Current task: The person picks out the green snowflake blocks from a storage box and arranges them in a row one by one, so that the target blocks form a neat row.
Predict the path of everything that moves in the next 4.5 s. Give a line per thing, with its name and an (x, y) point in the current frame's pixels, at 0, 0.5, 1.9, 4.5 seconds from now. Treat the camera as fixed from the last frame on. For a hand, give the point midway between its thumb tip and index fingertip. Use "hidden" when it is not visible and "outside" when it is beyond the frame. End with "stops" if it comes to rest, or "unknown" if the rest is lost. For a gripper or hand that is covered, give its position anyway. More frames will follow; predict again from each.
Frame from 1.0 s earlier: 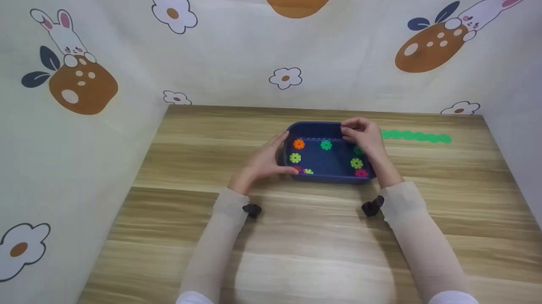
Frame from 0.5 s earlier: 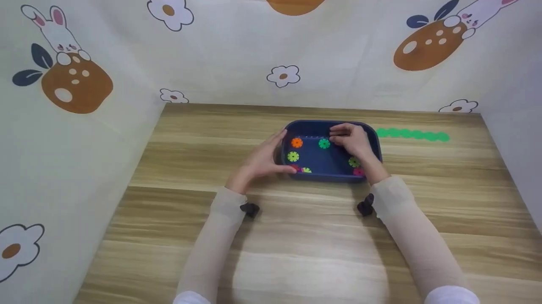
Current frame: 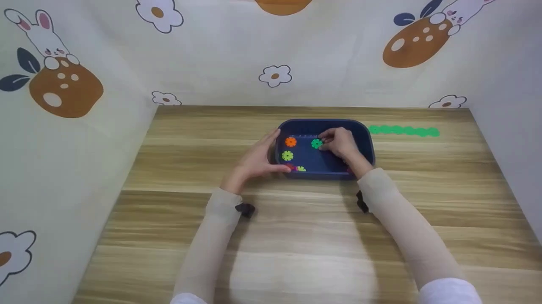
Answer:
green snowflake block: (317, 144) (317, 144) (373, 108) hidden
right hand: (316, 146) (316, 146) (374, 106) unknown

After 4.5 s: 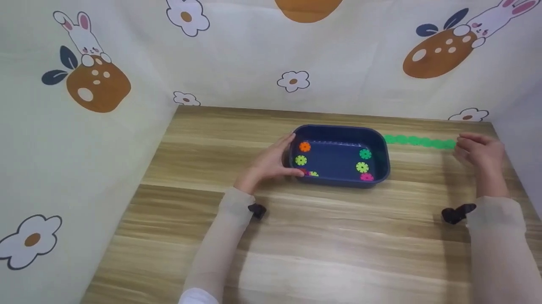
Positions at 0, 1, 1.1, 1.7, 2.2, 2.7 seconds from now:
green snowflake block: (365, 154) (365, 154) (365, 154) (357, 155) (345, 154) (339, 156)

